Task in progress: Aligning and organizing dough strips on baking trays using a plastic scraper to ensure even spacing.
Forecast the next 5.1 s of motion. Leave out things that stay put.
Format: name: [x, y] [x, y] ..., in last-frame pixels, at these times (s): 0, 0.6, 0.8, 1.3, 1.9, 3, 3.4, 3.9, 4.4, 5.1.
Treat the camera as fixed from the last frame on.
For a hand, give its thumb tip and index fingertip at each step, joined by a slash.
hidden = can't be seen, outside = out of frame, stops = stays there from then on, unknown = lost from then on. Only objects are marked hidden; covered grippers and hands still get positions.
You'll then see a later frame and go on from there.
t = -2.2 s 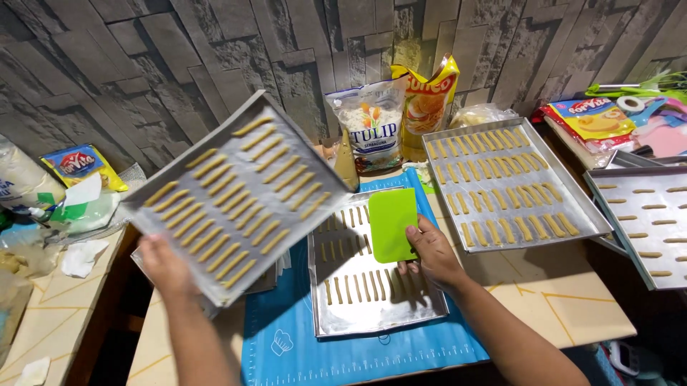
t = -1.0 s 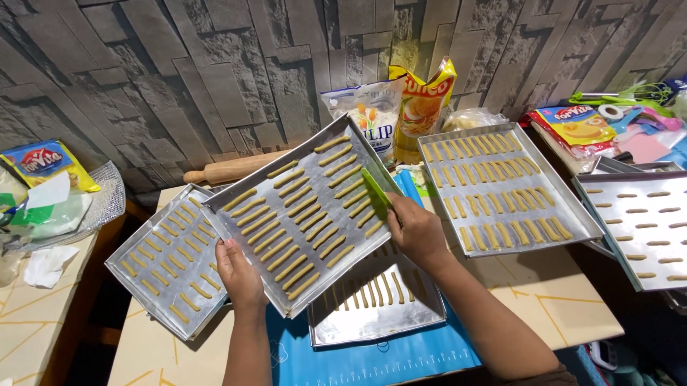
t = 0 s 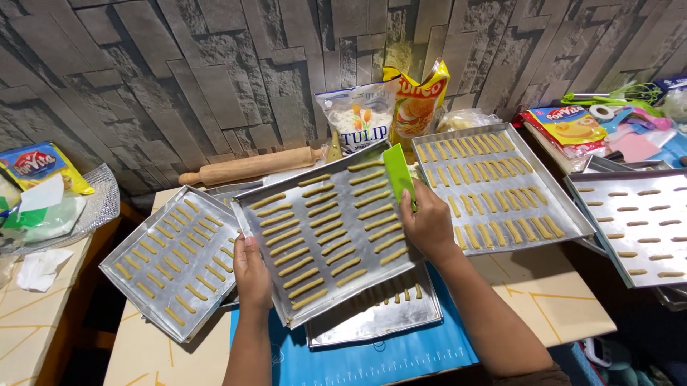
green plastic scraper: [398, 174] [397, 175] [398, 177] [392, 182] [398, 178] [365, 200] [376, 191] [357, 208] [358, 212] [341, 225]
metal tray of dough strips: [327, 231] [330, 232] [332, 232] [328, 231] [329, 229] [337, 235] [338, 235] [320, 226] [305, 219] [313, 220]
left hand: [248, 240]/[259, 229] [246, 242]/[261, 229] [246, 242]/[263, 229] [243, 241]/[258, 227] [245, 242]/[260, 231] [252, 241]/[269, 229] [253, 241]/[269, 229] [234, 245]/[249, 234] [223, 244]/[239, 234] [231, 243]/[245, 234]
right hand: [404, 194]/[406, 181] [400, 198]/[402, 183] [402, 198]/[403, 183] [398, 201]/[399, 188] [403, 197]/[404, 186] [370, 222]/[372, 204] [378, 212]/[382, 195] [368, 230]/[367, 212] [368, 229]/[367, 215] [353, 242]/[348, 230]

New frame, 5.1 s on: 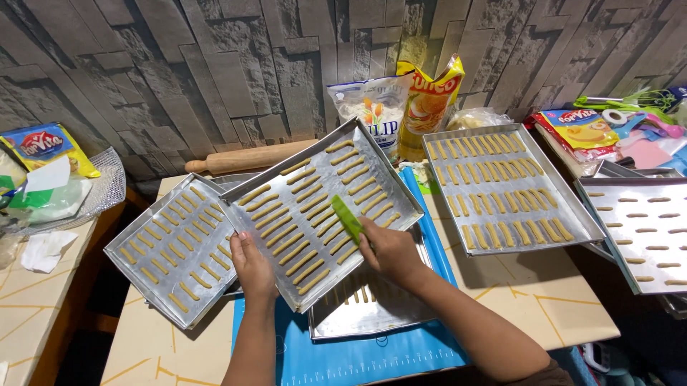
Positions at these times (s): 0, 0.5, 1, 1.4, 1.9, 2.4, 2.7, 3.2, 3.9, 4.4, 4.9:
green plastic scraper: [348, 220] [356, 208] [374, 196] [379, 192] [374, 195] [343, 231] [339, 233] [340, 233] [337, 231] [346, 222] [349, 210]
metal tray of dough strips: [320, 213] [336, 219] [351, 229] [358, 233] [363, 237] [354, 227] [346, 225] [333, 219] [341, 223] [353, 229] [359, 238]
left hand: [237, 232]/[251, 224] [253, 234]/[267, 226] [267, 234]/[283, 225] [271, 237]/[289, 227] [277, 236]/[293, 226] [267, 238]/[284, 230] [260, 237]/[277, 230] [247, 234]/[264, 230] [258, 236]/[274, 231] [272, 238]/[288, 234] [281, 238]/[295, 232]
right hand: [359, 237]/[354, 225] [367, 231]/[364, 212] [378, 217]/[379, 198] [383, 214]/[385, 193] [381, 217]/[378, 197] [348, 255]/[345, 230] [349, 257]/[343, 233] [348, 256]/[345, 233] [349, 253]/[345, 230] [354, 243]/[354, 219] [357, 231]/[357, 207]

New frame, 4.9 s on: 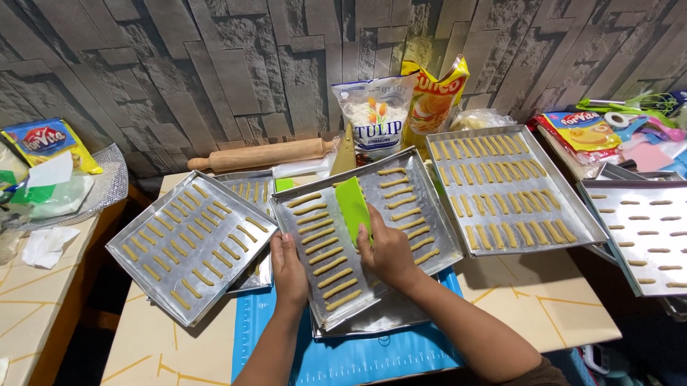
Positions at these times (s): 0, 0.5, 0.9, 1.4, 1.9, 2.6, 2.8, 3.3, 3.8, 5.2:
green plastic scraper: [353, 209] [358, 204] [343, 216] [334, 231] [329, 244] [332, 242] [337, 238] [312, 271] [316, 255] [307, 219]
metal tray of dough strips: [363, 237] [368, 242] [367, 241] [354, 233] [336, 222] [335, 217] [340, 218] [345, 220] [356, 225] [367, 234]
left hand: [285, 237]/[299, 231] [291, 237]/[306, 232] [288, 237]/[304, 230] [276, 235]/[290, 231] [256, 234]/[270, 230] [257, 235]/[265, 226] [262, 235]/[268, 225] [268, 240]/[270, 225] [281, 242]/[288, 230] [292, 239]/[303, 232]
right hand: [361, 231]/[362, 207] [362, 224]/[363, 199] [348, 241]/[346, 213] [343, 254]/[335, 227] [338, 268]/[329, 241] [339, 269]/[337, 239] [344, 263]/[344, 235] [322, 293]/[321, 262] [328, 281]/[327, 250] [318, 245]/[314, 210]

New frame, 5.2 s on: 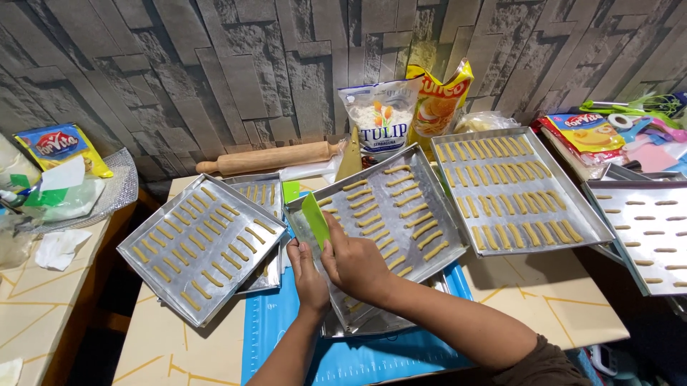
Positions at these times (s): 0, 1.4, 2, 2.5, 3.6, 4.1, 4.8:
green plastic scraper: [316, 220] [473, 183] [459, 197] [426, 207] [416, 212] [393, 225] [384, 278]
metal tray of dough strips: [376, 235] [381, 255] [382, 264] stops
metal tray of dough strips: [201, 250] [201, 250] [201, 250] [201, 250] [189, 245] [240, 205] [333, 214]
left hand: [302, 240]/[312, 234] [294, 237]/[294, 225] [310, 248]/[302, 231] [277, 240]/[274, 224] [112, 260]/[118, 265] [165, 219]/[172, 209] [260, 215]/[265, 206]
right hand: [327, 245]/[322, 211] [484, 197]/[491, 170] [471, 213]/[473, 191] [435, 224]/[435, 200] [421, 231]/[426, 206] [415, 233]/[410, 228] [411, 265]/[405, 267]

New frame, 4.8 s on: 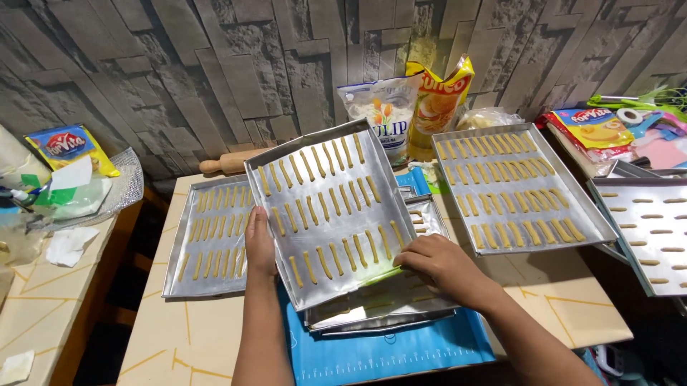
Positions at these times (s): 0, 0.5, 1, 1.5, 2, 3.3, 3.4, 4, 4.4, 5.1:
green plastic scraper: [380, 277] [378, 279] [356, 282] [361, 231] [349, 242] [422, 181] [426, 179] [422, 183] [419, 185] [382, 172]
metal tray of dough strips: [332, 212] [335, 220] [345, 222] [354, 225] [361, 231] [376, 253] stops
left hand: [259, 213]/[265, 205] [265, 217]/[273, 207] [278, 215]/[284, 206] [281, 221]/[291, 212] [292, 217]/[302, 206] [312, 225]/[315, 216] [315, 228]/[317, 217] [310, 232]/[306, 209] [307, 231]/[304, 218] [266, 223]/[268, 211]
right hand: [408, 264]/[401, 266] [398, 261]/[391, 263] [376, 267]/[376, 272] [386, 226]/[385, 229] [370, 233]/[371, 238] [438, 193]/[434, 187] [441, 191]/[438, 186] [435, 195]/[432, 190] [432, 197]/[429, 193] [406, 180]/[400, 173]

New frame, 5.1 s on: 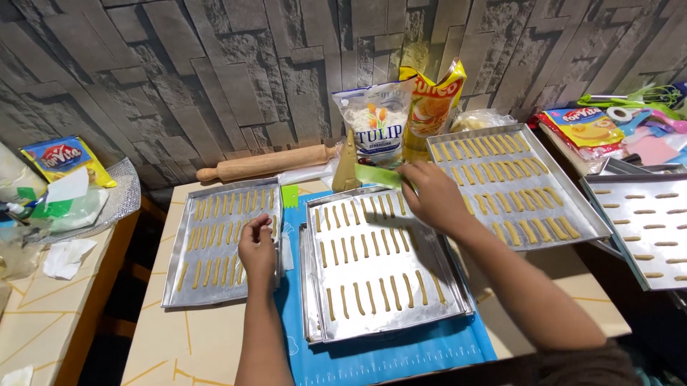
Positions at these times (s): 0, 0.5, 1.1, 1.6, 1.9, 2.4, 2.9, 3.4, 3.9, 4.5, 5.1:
metal tray of dough strips: [223, 242] [223, 242] [223, 242] [223, 242] [223, 242] [224, 242] [211, 243] [235, 214] [337, 284] [351, 289] [373, 269]
left hand: [265, 229]/[266, 218] [255, 230]/[256, 219] [264, 228]/[265, 218] [289, 250]/[283, 236] [252, 237]/[251, 225] [166, 260]/[162, 258] [140, 267]/[142, 259] [162, 264]/[155, 242] [257, 269]/[267, 246] [232, 258]/[262, 239] [283, 230]/[282, 229]
right hand: [402, 183]/[397, 176] [402, 161]/[395, 158] [394, 211]/[385, 210] [401, 248]/[388, 246] [414, 251]/[404, 246] [467, 319]/[444, 297] [486, 313]/[458, 288] [461, 310]/[437, 281] [442, 271]/[426, 249] [450, 291]/[438, 285] [451, 314]/[442, 322]

